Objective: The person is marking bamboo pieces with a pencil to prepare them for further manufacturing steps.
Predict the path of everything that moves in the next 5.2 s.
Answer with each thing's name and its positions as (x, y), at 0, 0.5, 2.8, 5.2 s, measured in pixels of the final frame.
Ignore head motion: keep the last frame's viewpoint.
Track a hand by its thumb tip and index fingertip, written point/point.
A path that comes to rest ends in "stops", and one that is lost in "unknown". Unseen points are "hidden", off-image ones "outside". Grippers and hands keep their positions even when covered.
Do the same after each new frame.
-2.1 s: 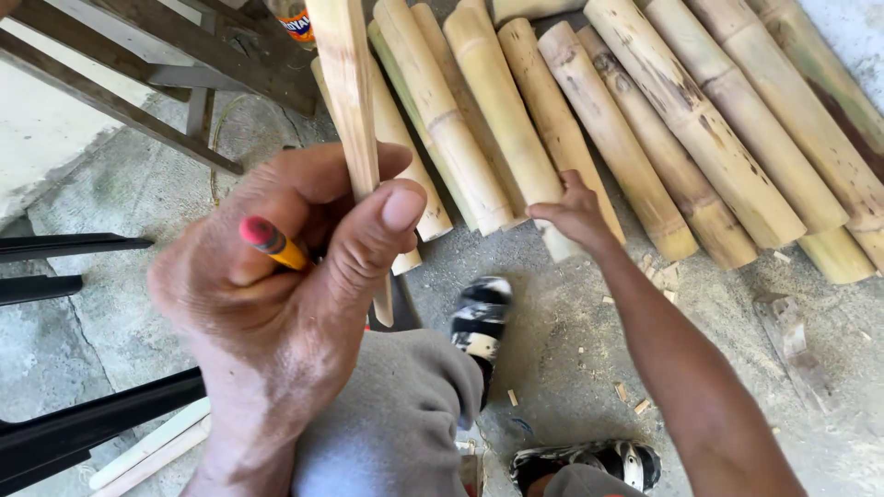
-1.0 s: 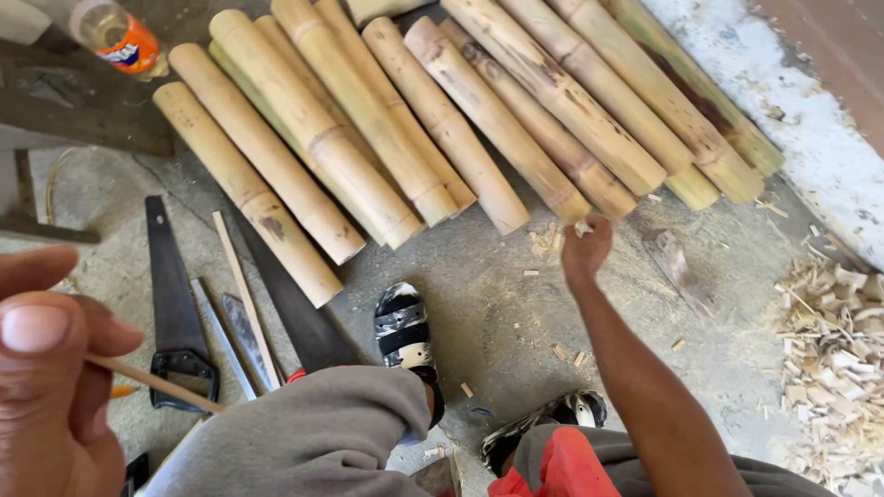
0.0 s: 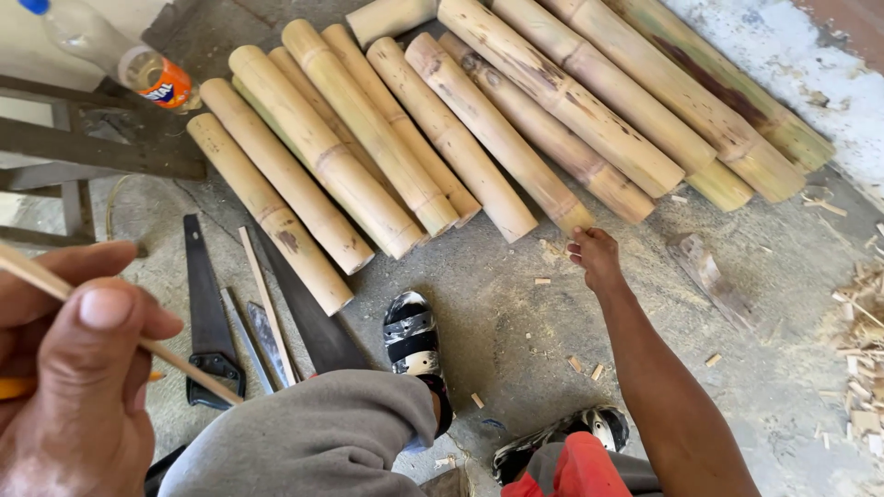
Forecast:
yellow pencil: (19, 388) (4, 363) (139, 362) (160, 353)
thin bamboo strip: (104, 312) (67, 245) (149, 353) (174, 344)
bamboo tube with dark knot: (550, 131) (550, 131) (524, 141) (514, 143)
pale bamboo tube: (500, 134) (494, 132) (425, 98) (425, 98)
dark-streaked bamboo tube: hidden hidden (590, 101) (596, 157)
left hand: (115, 287)/(115, 264) (137, 263)/(134, 249) (106, 288)/(101, 254) (139, 271)/(141, 244)
right hand: (576, 228)/(575, 232) (575, 214)/(577, 221) (612, 229)/(634, 247) (662, 266)/(676, 276)

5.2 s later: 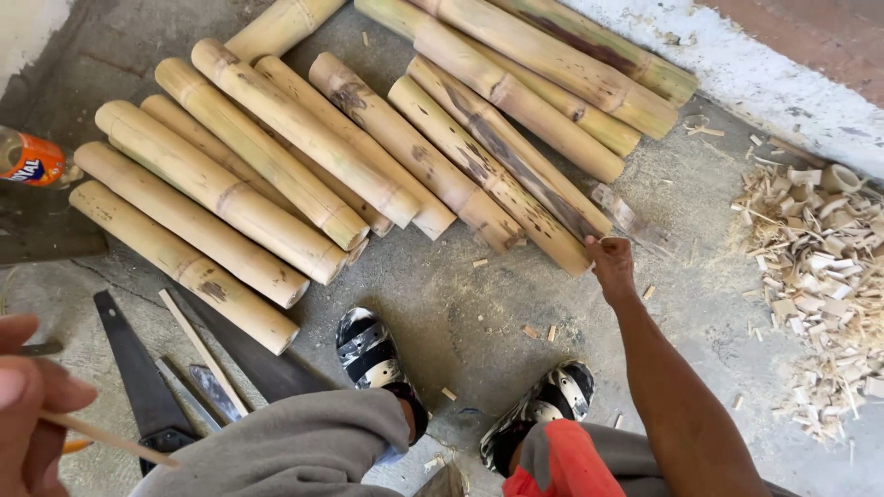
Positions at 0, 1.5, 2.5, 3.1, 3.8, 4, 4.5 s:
yellow pencil: (75, 446) (143, 417) hidden outside (574, 393) (576, 391) (565, 390)
thin bamboo strip: (90, 432) (264, 372) hidden outside (649, 288) (667, 291) (607, 327)
bamboo tube with dark knot: (414, 152) (633, 240) outside outside (846, 369) (832, 352) (689, 327)
dark-streaked bamboo tube: (508, 148) (523, 167) stops
left hand: (29, 365)/(29, 335) (287, 390)/(292, 329) unknown
right hand: (589, 236)/(604, 242) (761, 163)/(795, 170) outside (815, 400)/(863, 381) (683, 362)/(726, 359) (692, 355)/(735, 358) (637, 359)/(657, 366)

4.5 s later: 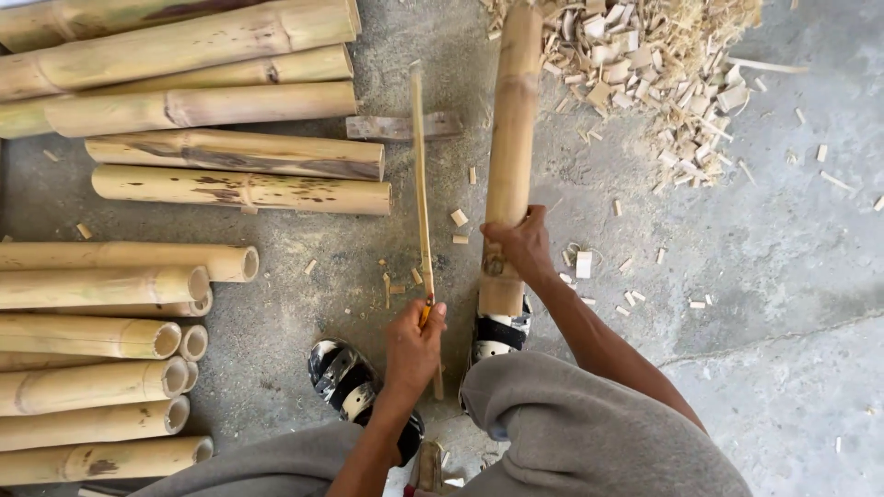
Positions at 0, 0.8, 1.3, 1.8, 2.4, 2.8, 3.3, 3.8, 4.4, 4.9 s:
yellow pencil: (425, 313) (459, 289) (408, 292) (391, 266) (422, 240) (411, 242) (420, 250) (419, 259) (436, 259) (444, 270)
thin bamboo strip: (424, 228) (449, 234) (384, 217) (432, 172) (442, 168) (415, 176) (433, 187) (443, 199) (490, 225) (480, 262)
bamboo tube with dark knot: (512, 159) (512, 167) (537, 191) (510, 256) (490, 254) (490, 254) (490, 254) (492, 260) (496, 270) (486, 268)
weathered wooden block: (403, 127) (403, 127) (403, 127) (403, 127) (403, 127) (394, 117) (497, 187) stops
left hand: (442, 308)/(438, 319) (471, 284)/(464, 293) (420, 282)/(420, 287) (396, 262)/(391, 249) (435, 245)/(415, 237) (429, 245)/(416, 236) (434, 247)/(419, 239) (435, 257)/(421, 250) (442, 264)/(440, 249) (441, 264)/(442, 261)
right hand: (488, 227)/(520, 214) (486, 211)/(489, 209) (544, 270)/(563, 229) (560, 283)/(545, 248) (521, 233)/(515, 196) (454, 150)/(440, 118) (543, 218)/(542, 191) (537, 282)/(527, 243) (546, 283)/(532, 256) (500, 284)/(512, 252)

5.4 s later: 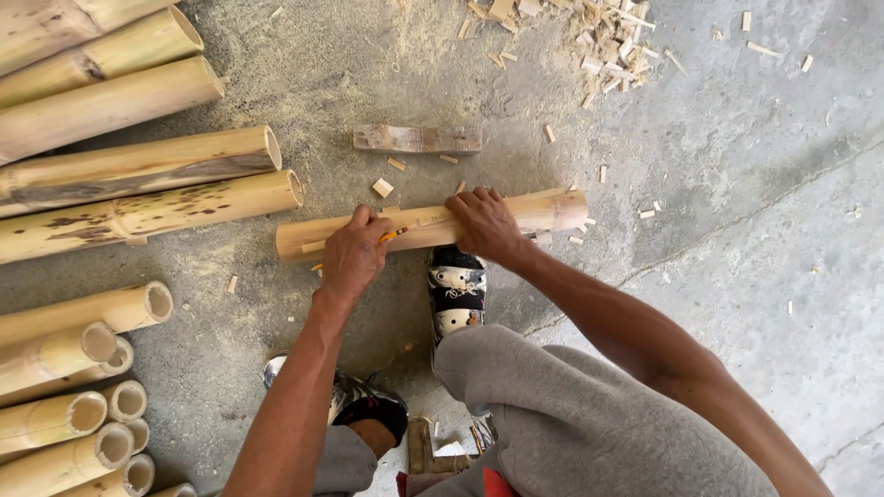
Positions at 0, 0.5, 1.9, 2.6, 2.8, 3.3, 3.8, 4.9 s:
yellow pencil: (387, 237) (386, 235) (396, 242) (400, 252) (400, 250) (398, 250) (374, 264) (256, 271)
left hand: (392, 240)/(392, 228) (385, 236)/(390, 226) (392, 238)/(390, 229) (395, 247)/(395, 234) (395, 246)/(396, 233) (394, 247)/(394, 234) (380, 255)/(374, 247) (267, 259)/(269, 257)
right hand: (461, 243)/(450, 205) (446, 229)/(448, 220) (445, 230)/(445, 221) (447, 231)/(451, 225) (449, 232)/(452, 226) (445, 232)/(446, 226) (440, 233)/(438, 231) (436, 224)/(437, 215)

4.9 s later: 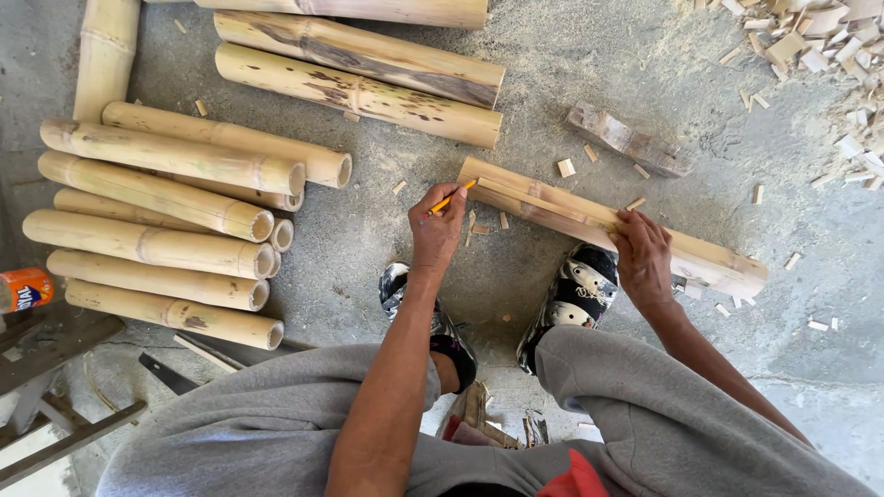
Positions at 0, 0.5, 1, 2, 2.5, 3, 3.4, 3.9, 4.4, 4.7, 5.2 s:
yellow pencil: (450, 197) (455, 197) (453, 195) (792, 245) (775, 251) (775, 259) (734, 203) (435, 254) (347, 263) (456, 198) (564, 209)
thin bamboo strip: (591, 225) (592, 222) (591, 222) (553, 227) (551, 224) (551, 226) (539, 222) (439, 234) (356, 230) (378, 231) (378, 231)
bamboo tube with dark knot: (609, 228) (610, 226) (607, 227) (593, 230) (595, 226) (593, 227) (581, 225) (609, 217) (635, 231) (676, 271) (716, 319)
left hand: (464, 191)/(464, 191) (468, 189)/(466, 192) (468, 189)/(469, 191) (787, 264)/(775, 253) (760, 267)/(752, 258) (758, 273)/(748, 265) (734, 213)/(757, 203) (450, 250)/(448, 244) (347, 256)/(342, 239) (476, 198)/(482, 197) (599, 221)/(592, 218)
right hand: (613, 231)/(617, 223) (613, 231)/(615, 227) (611, 231)/(614, 227) (587, 250)/(604, 234) (585, 246)/(602, 230) (577, 248)/(600, 233) (585, 234)/(595, 225) (547, 228)/(569, 198) (609, 246)/(620, 211) (662, 298)/(686, 276) (651, 296)/(677, 264)

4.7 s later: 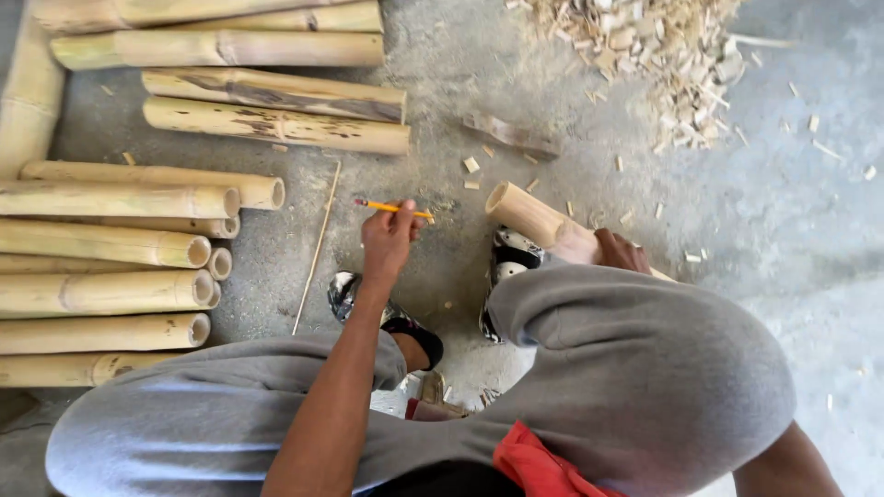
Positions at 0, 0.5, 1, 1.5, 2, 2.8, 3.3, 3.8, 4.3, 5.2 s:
yellow pencil: (394, 208) (487, 210) (500, 206) (495, 209) (495, 213) (494, 223) (488, 222) (488, 229) (487, 237) (485, 229)
bamboo tube with dark knot: (587, 248) (631, 286) (631, 285) (631, 288) (630, 290) (631, 288) (626, 289) (630, 287) (638, 276) (628, 284)
left hand: (410, 205)/(416, 206) (516, 214)/(511, 214) (521, 211)/(524, 214) (521, 222)/(520, 221) (521, 225)/(520, 225) (519, 237)/(518, 239) (515, 230)/(514, 232) (514, 237)/(513, 239) (514, 247)/(510, 249) (512, 238)/(509, 240)
right hand: (582, 273)/(596, 251) (577, 278)/(590, 246) (579, 280)/(584, 249) (575, 283)/(582, 251) (574, 280)/(583, 253) (570, 295)/(575, 254) (556, 302)/(564, 254) (562, 298)/(564, 255) (566, 294)/(567, 243) (570, 291)/(559, 253)

